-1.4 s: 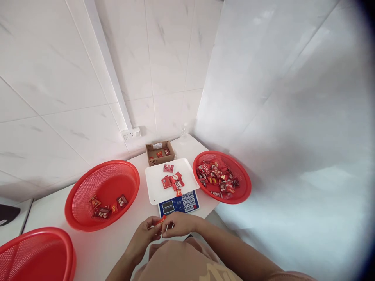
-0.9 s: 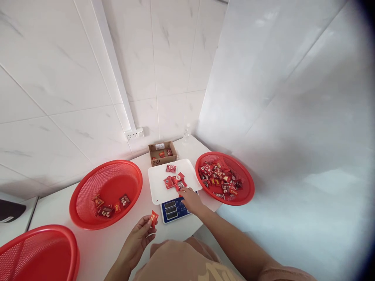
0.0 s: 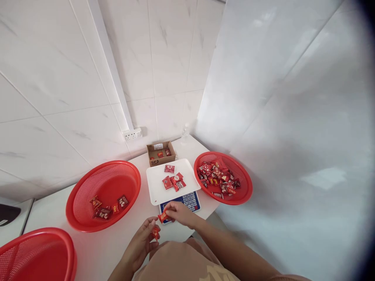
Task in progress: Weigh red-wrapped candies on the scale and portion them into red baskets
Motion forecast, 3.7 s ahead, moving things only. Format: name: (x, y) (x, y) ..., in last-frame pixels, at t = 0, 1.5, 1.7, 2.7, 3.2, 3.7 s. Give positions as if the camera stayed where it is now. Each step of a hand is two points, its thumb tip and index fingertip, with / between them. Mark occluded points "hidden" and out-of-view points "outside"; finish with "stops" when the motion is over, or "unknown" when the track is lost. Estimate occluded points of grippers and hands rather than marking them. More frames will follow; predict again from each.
red plastic basket: (104, 196) (104, 196) (104, 196) (104, 196) (105, 233) (105, 233)
red plastic basket: (37, 258) (37, 258) (37, 258) (37, 258) (57, 222) (70, 199)
small orange-red candy: (163, 216) (171, 233) (172, 233) hidden hidden hidden
left hand: (156, 220)/(158, 219) (165, 236)/(174, 231) (166, 234)/(172, 225) (94, 215)/(64, 223) unknown
right hand: (165, 214)/(164, 213) (161, 212)/(158, 224) (161, 218)/(161, 221) (209, 190)/(209, 195) stops

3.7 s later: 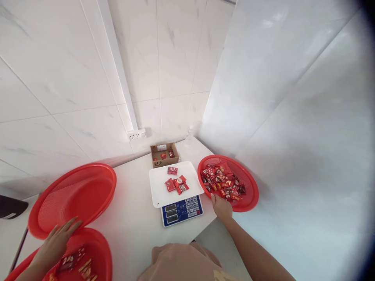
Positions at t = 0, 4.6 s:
right hand: (212, 194)/(213, 200) (193, 189)/(189, 182)

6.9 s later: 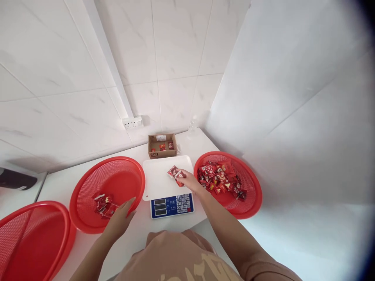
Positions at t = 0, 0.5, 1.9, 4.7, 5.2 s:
red plastic basket: (34, 244) (34, 244) (34, 244) (34, 244) (72, 219)
red plastic basket: (108, 194) (108, 194) (108, 194) hidden (18, 249)
right hand: (177, 180)/(175, 171) (177, 185)/(174, 173) (206, 195)/(207, 195) (201, 198)/(201, 190) (202, 197)/(201, 190)

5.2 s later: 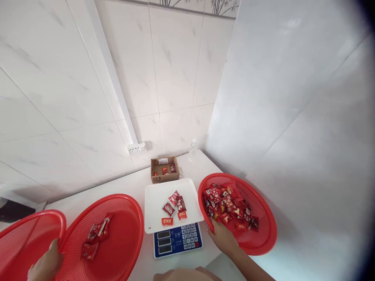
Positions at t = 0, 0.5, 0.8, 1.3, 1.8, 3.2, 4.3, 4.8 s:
red plastic basket: (97, 238) (105, 230) stops
bunch of red-wrapped candies: (174, 207) (174, 207) (174, 207) (174, 207) (169, 207) (167, 212) (183, 209) (184, 211)
right hand: (210, 228)/(208, 218) (210, 228)/(209, 218) (210, 228)/(208, 218) (197, 224)/(197, 210) (165, 219)/(165, 204) (158, 220)/(160, 208) (183, 211)/(179, 210) (185, 215)/(182, 212)

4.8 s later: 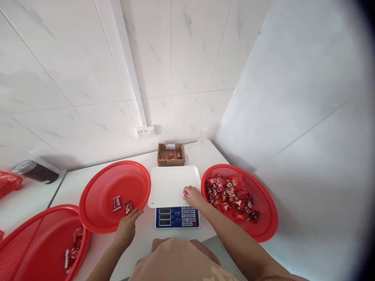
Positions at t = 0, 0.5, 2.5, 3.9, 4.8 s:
bunch of red-wrapped candies: (186, 194) (144, 184) (123, 199) stops
few red candy packets: hidden hidden hidden (180, 188) (173, 181)
left hand: (131, 221)/(143, 211) (130, 221)/(142, 209) (135, 207)/(141, 202) stops
right hand: (186, 197)/(184, 194) (140, 181)/(143, 173) (235, 204)/(230, 201) (187, 189)/(184, 188) (233, 204)/(241, 199)

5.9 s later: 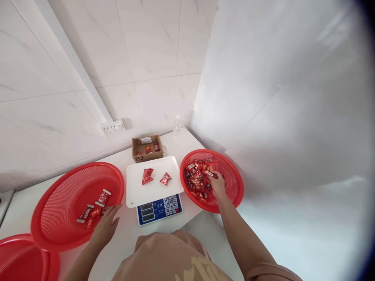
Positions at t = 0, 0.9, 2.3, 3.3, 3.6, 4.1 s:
red and gold candy: hidden hidden hidden (204, 184) (199, 175) (163, 174)

